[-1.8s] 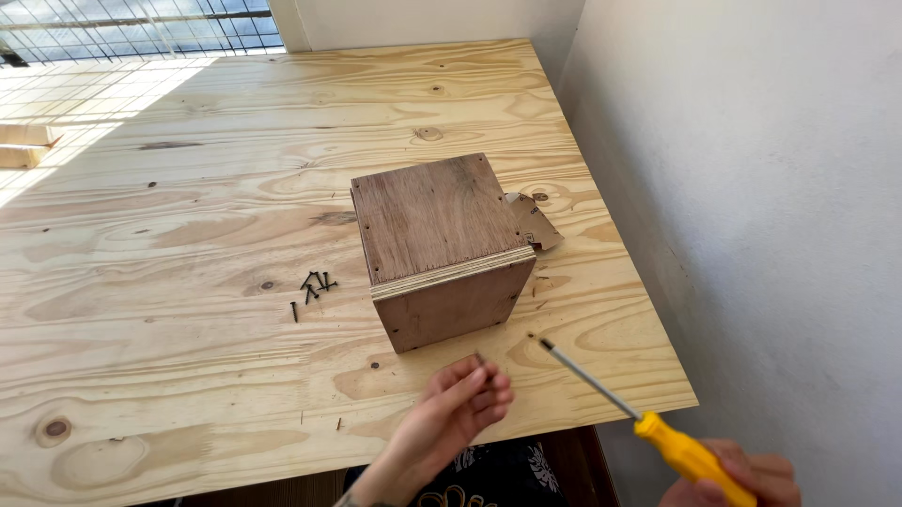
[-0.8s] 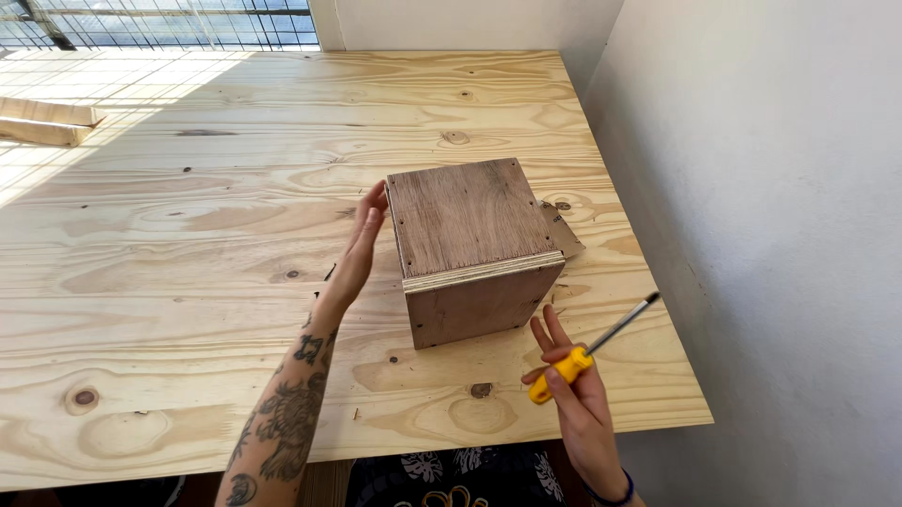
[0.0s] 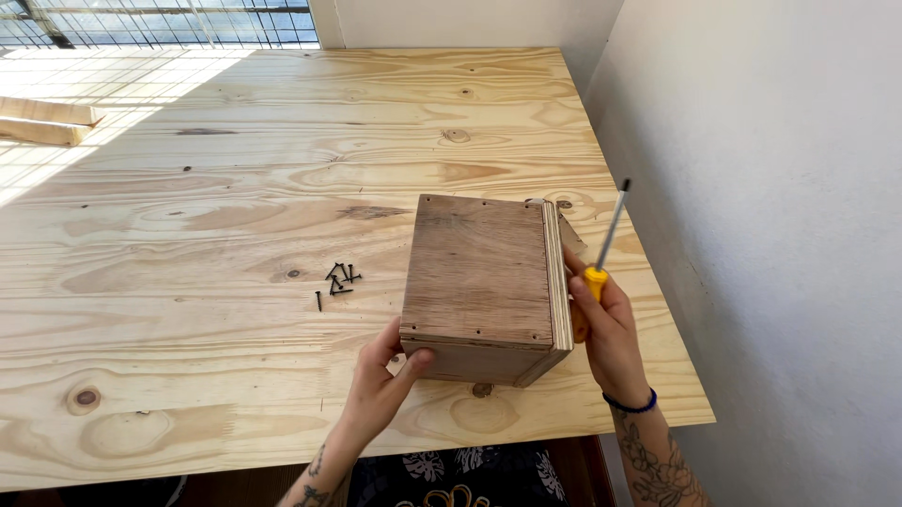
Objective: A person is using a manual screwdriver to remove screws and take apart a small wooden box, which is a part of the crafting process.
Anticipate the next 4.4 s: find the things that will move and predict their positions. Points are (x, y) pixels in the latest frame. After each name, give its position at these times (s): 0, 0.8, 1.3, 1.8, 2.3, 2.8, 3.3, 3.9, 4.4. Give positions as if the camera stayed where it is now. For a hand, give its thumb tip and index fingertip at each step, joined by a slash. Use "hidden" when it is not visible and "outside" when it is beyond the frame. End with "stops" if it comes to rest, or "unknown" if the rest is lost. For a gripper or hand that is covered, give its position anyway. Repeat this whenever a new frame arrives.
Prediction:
yellow-handled screwdriver: (598, 273) (643, 338) (608, 352) (608, 367) (624, 379) (646, 334) (703, 387) (661, 405) (626, 411)
small wooden box: (485, 293) (487, 295) (487, 295) (487, 295) (485, 295) (530, 329) (542, 336) (535, 315) (522, 321)
square plywood panel: (479, 269) (372, 172) (319, 196) (328, 211) stops
black screw: hidden hidden hidden hidden hidden hidden hidden (636, 376) (615, 379)
black screw: hidden hidden hidden hidden hidden hidden (657, 312) (630, 304) (609, 306)
left hand: (426, 343)/(428, 334) (312, 179)/(318, 177) (285, 191)/(282, 184) (396, 211)/(389, 193) (534, 368)/(504, 352) (484, 332)/(477, 306) (432, 293)/(454, 287) (439, 303)/(440, 296) (431, 328)/(434, 287)
right hand: (572, 283)/(562, 254) (594, 346)/(607, 358) (571, 367)/(583, 372) (576, 370)/(580, 378) (592, 380)/(598, 392) (596, 372)/(604, 363) (642, 385)/(662, 384) (608, 382)/(629, 357) (588, 379)/(610, 355)

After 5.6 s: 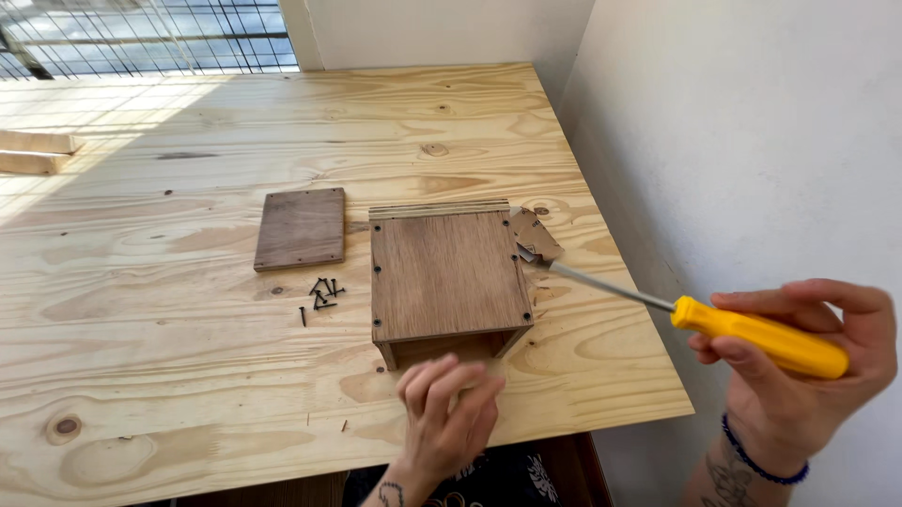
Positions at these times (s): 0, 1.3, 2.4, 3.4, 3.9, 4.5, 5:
yellow-handled screwdriver: (688, 313) (580, 272) (556, 249) (571, 252) (568, 232) (570, 237) (563, 251)
left hand: (486, 388)/(494, 386) (493, 314)/(505, 309) (545, 250)/(568, 180) (596, 228)/(650, 186) (632, 229)/(600, 175) (608, 246)/(598, 174) (580, 253)/(624, 180)
right hand: (700, 318)/(770, 276) (597, 270)/(583, 232) (581, 187)/(531, 258) (587, 253)/(552, 230) (533, 273)/(543, 232) (572, 263)/(536, 250) (566, 263)/(544, 257)

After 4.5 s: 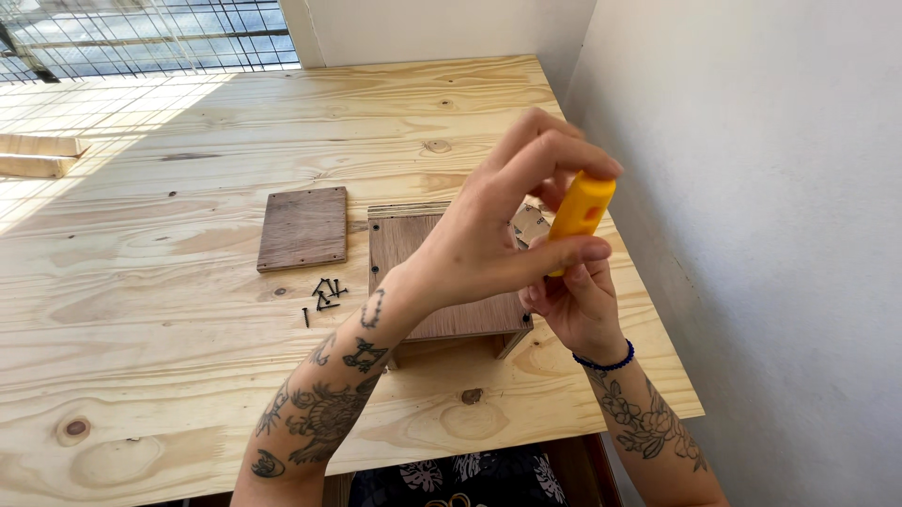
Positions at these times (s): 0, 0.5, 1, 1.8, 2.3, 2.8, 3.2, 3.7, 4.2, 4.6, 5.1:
yellow-handled screwdriver: (569, 239) (562, 254) (555, 265) (563, 247) (577, 246) (572, 236) (572, 234) (571, 239) (551, 250) (384, 317) (451, 450)
black screw: (526, 318) hidden hidden hidden hidden hidden hidden hidden (528, 313) (552, 301) (462, 346)
left hand: (608, 251)/(596, 176) (576, 261)/(622, 183) (559, 263)/(618, 212) (568, 245)/(600, 183) (588, 253)/(623, 196) (580, 239)/(607, 175) (584, 239)/(613, 170) (583, 230)/(637, 182) (566, 258)/(597, 172) (404, 236)/(425, 218) (504, 457)/(506, 447)
right hand: (573, 264)/(536, 251) (567, 265)/(544, 258) (563, 262)/(538, 274) (571, 258)/(537, 245) (563, 251)/(541, 268) (578, 262)/(544, 262) (576, 254)/(537, 256) (579, 259)/(541, 263) (513, 317)/(534, 311) (546, 308)/(544, 296) (495, 418)/(499, 415)

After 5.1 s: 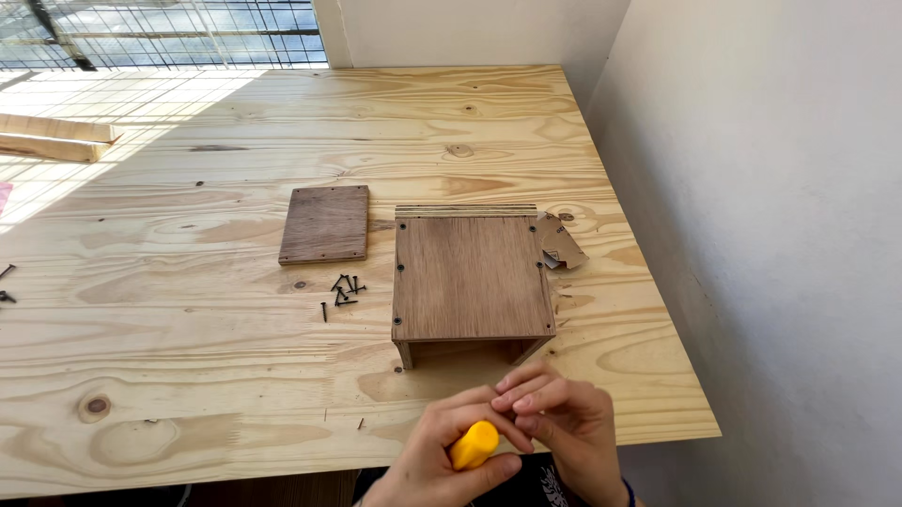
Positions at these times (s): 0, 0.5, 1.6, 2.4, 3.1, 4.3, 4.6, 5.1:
yellow-handled screwdriver: (474, 446) (463, 453) (740, 360) (639, 194) (633, 196) (611, 191) (622, 179) (636, 180)
black screw: (487, 344) (390, 385) (334, 305) stops
left hand: (527, 456)/(529, 447) (410, 461)/(399, 416) (397, 379)/(393, 403) (483, 311)/(463, 278) (487, 312)/(476, 282) stops
right hand: (517, 418)/(521, 416) (471, 477)/(456, 456) (824, 413)/(739, 346) (706, 175)/(614, 196) (704, 170)/(610, 201) (631, 134)/(604, 176) (670, 137)/(641, 181) (711, 74)/(704, 127)

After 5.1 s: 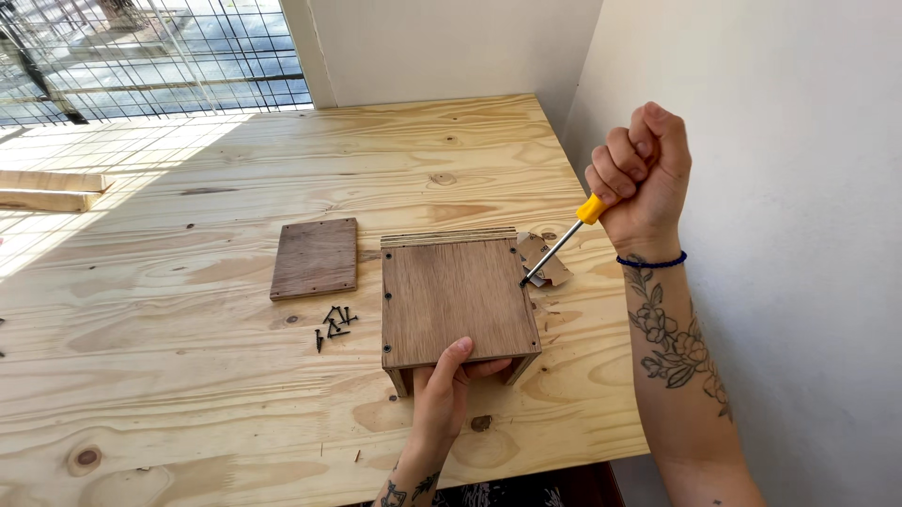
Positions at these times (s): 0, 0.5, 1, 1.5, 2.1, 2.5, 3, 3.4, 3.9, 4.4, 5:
yellow-handled screwdriver: (592, 208) (549, 231) (561, 214) (552, 229) (558, 229) (556, 232) (528, 222) (554, 215) (537, 220) (543, 234) (564, 225)
right hand: (646, 112)/(647, 158) (562, 170)/(541, 179) (567, 181)/(578, 215) (596, 143)/(573, 185) (542, 218)/(567, 225) (563, 170)/(559, 211) (540, 154)/(526, 179) (624, 162)/(600, 203) (553, 133)/(527, 140) (575, 174)/(573, 211) (587, 160)/(578, 196)

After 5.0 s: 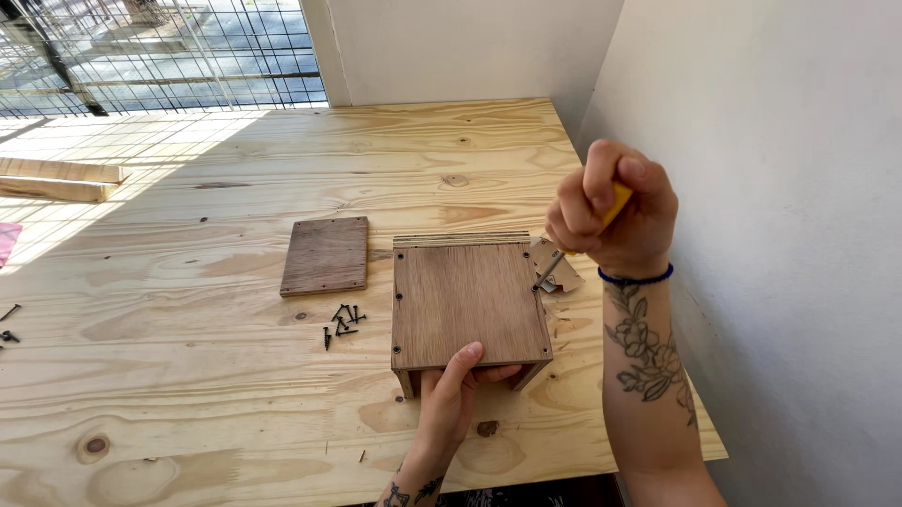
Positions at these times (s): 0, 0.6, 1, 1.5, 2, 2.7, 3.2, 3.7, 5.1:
yellow-handled screwdriver: (585, 230) (552, 227) (556, 210) (551, 221) (564, 235) (561, 250) (585, 249) (602, 261) (559, 210)
left hand: (476, 345)/(474, 319) (476, 346)/(472, 317) (477, 346)/(466, 313) (477, 347)/(473, 318) (473, 345)/(471, 320) (449, 351)/(449, 334) (429, 338)/(444, 343) (428, 342)/(443, 346) (591, 178)/(618, 147)
right hand: (612, 164)/(601, 201) (582, 142)/(550, 189) (581, 126)/(551, 142) (576, 155)/(547, 197) (591, 196)/(595, 230) (632, 224)/(616, 245) (662, 211)/(639, 261) (688, 252)/(646, 289) (574, 211)/(531, 235)

